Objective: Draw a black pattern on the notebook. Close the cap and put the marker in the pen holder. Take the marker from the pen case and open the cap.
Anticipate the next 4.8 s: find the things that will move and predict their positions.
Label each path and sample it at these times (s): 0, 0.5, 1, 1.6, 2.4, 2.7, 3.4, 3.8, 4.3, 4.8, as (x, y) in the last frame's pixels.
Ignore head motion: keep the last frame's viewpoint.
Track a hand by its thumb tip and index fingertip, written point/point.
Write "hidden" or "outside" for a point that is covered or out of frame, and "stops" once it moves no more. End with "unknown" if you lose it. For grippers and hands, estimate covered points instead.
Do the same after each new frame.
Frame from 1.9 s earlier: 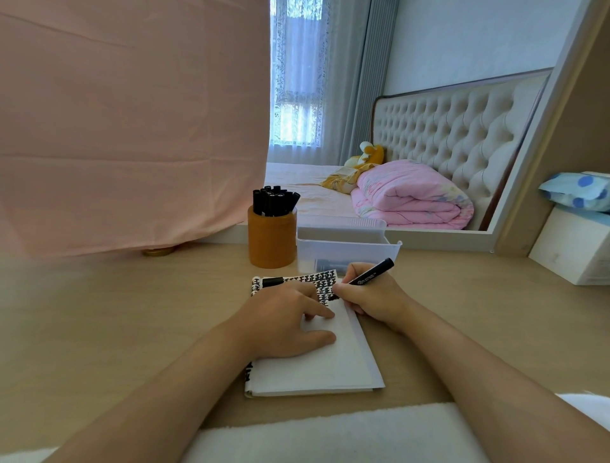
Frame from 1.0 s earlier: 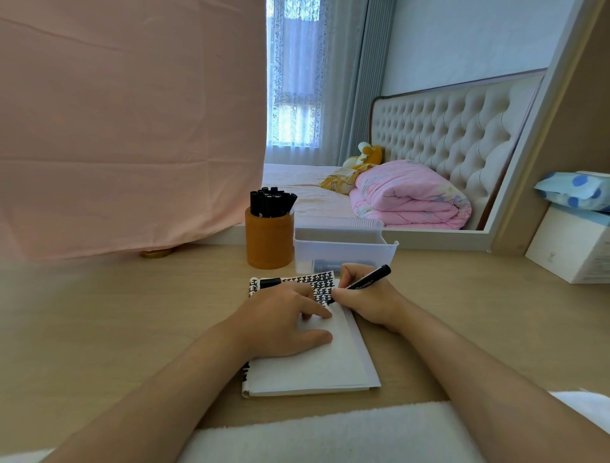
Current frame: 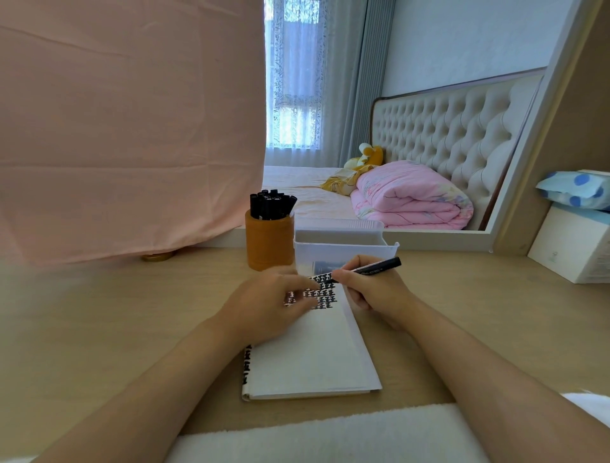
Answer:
black marker: (362, 270) (340, 276) (326, 272) (317, 280) (306, 271) (316, 225) (288, 183) (281, 195) hidden hidden
black marker cap: (271, 285) (271, 286) (284, 276) (293, 279) hidden hidden hidden hidden hidden hidden
left hand: (319, 296)/(324, 281) (275, 283)/(276, 274) (286, 278)/(293, 267) (297, 276)/(303, 276) (290, 256)/(292, 238) (259, 208)/(251, 187) (269, 210)/(257, 185) (277, 214)/(259, 184) (279, 211)/(263, 170) (288, 220)/(283, 180)
right hand: (335, 271)/(343, 280) (337, 263)/(315, 255) (325, 276)/(315, 266) (314, 283)/(308, 275) (309, 274)/(297, 273) (316, 221)/(311, 215) (285, 189)/(290, 150) (285, 187)/(275, 178) (282, 194)/(273, 187) (325, 241)/(320, 239)

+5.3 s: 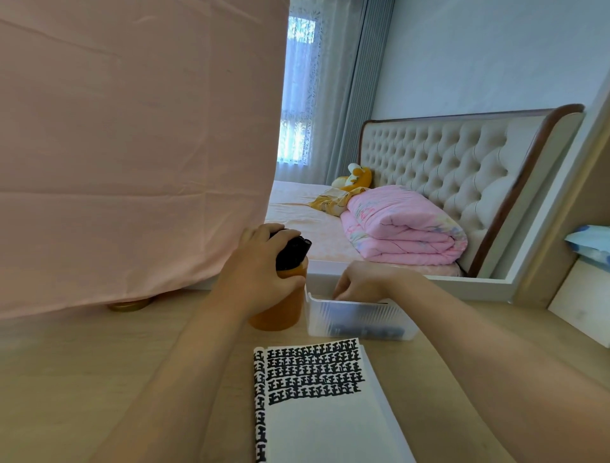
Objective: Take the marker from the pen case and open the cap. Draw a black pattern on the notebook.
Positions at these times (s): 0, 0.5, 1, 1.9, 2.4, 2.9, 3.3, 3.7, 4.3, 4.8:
black marker: hidden (348, 261) (374, 301) (337, 361) (361, 340) (379, 339) (410, 352) (412, 362) (409, 366) (410, 370)
black marker cap: hidden hidden hidden (324, 375) (243, 359) (244, 370) (244, 379) stops
left hand: (303, 274)/(299, 226) (306, 259)/(305, 219) (353, 299)/(361, 283) (319, 362)/(317, 373) (251, 349)/(253, 342) (311, 356)/(313, 337) (385, 446)/(383, 410) (384, 446)/(383, 406) (381, 443)/(378, 405) (383, 443)/(379, 403)
right hand: (333, 298)/(333, 299) (344, 268)/(342, 259) (389, 312)/(397, 308) (345, 359)/(333, 353) (363, 347)/(341, 323) (388, 345)/(360, 320) (383, 352)/(372, 349) (367, 377)/(376, 372) (373, 374)/(383, 382) (374, 378)/(385, 385)

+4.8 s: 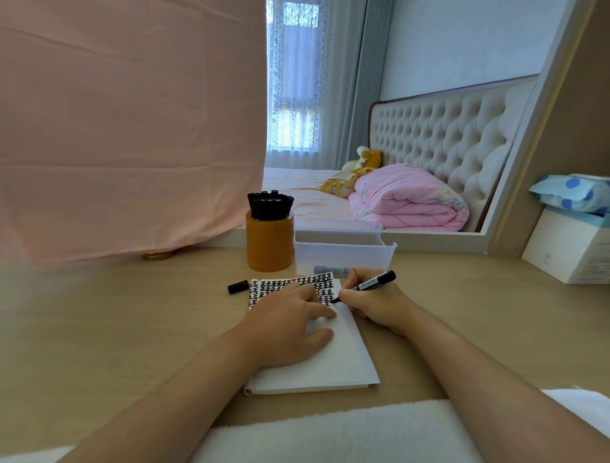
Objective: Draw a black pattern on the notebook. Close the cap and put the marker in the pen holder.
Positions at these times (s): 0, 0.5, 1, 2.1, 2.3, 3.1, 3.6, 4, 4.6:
black marker: (367, 285) (367, 286) (372, 279) (317, 267) (321, 267) (305, 273) (306, 274) (322, 210) (294, 188)
black marker cap: (238, 286) (238, 286) (238, 286) (262, 271) (269, 270) (286, 272) hidden hidden hidden
left hand: (337, 326)/(340, 307) (336, 326)/(341, 306) (338, 326)/(341, 306) (267, 275)/(268, 258) (275, 274)/(279, 266) (290, 270)/(298, 274) (289, 264)/(294, 254) (262, 205)/(243, 183) (277, 209)/(261, 183)
right hand: (340, 294)/(347, 296) (339, 295)/(346, 298) (347, 287)/(353, 289) (321, 269)/(313, 257) (322, 268)/(313, 264) (310, 270)/(298, 269) (306, 272)/(298, 276) (321, 207)/(320, 204) (291, 191)/(294, 167)

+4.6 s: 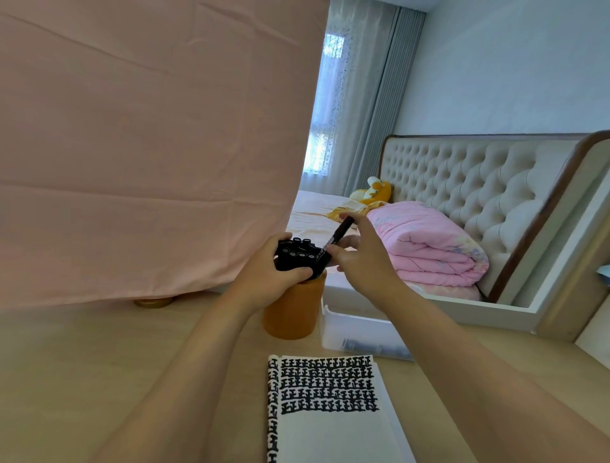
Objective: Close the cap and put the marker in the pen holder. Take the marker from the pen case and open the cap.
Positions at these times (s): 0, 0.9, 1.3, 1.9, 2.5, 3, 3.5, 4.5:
black marker: hidden hidden hidden (353, 311) (368, 299) (316, 361) (281, 387) (328, 388)
black marker cap: hidden hidden hidden hidden hidden (277, 365) (259, 397) (231, 414)
left hand: (310, 266)/(292, 230) (327, 283)/(295, 222) (324, 287)/(294, 227) (327, 288)/(299, 236) (340, 280)/(341, 250) (284, 364)/(291, 357) (272, 395)/(284, 392) (246, 404)/(246, 388)
right hand: (330, 245)/(336, 217) (329, 255)/(324, 237) (353, 324)/(348, 323) (353, 314)/(350, 313) (382, 307)/(380, 297) (336, 368)/(327, 356) (295, 388)/(290, 388) (330, 368)/(297, 365)

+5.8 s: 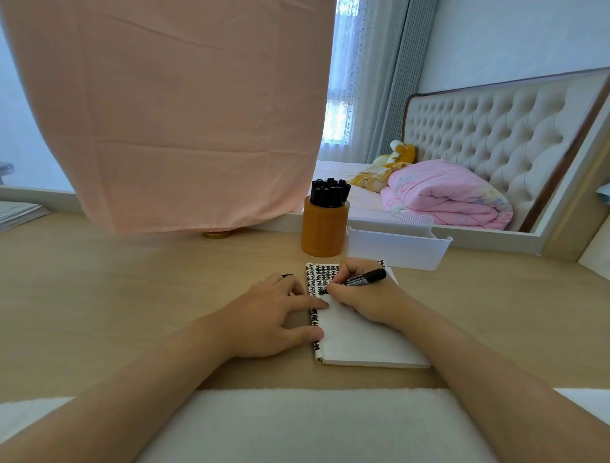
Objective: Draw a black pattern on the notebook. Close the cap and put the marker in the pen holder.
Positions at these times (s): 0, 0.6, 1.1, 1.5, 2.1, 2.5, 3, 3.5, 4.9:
black marker: (356, 281) (360, 281) (359, 283) (368, 270) (348, 268) (331, 269) (319, 279) (310, 276) (361, 177)
left hand: (324, 326)/(331, 295) (324, 326)/(331, 295) (324, 328)/(331, 295) (323, 320)/(330, 289) (283, 282)/(284, 274) (283, 278)/(288, 272) (292, 279)/(296, 286) (294, 274)/(297, 283) (335, 199)/(327, 172)
right hand: (326, 285)/(333, 288) (329, 287)/(337, 289) (326, 291)/(334, 291) (338, 272)/(347, 276) (353, 254)/(328, 242) (334, 269)/(325, 260) (325, 279)/(315, 272) (315, 276)/(311, 285) (361, 175)/(364, 163)

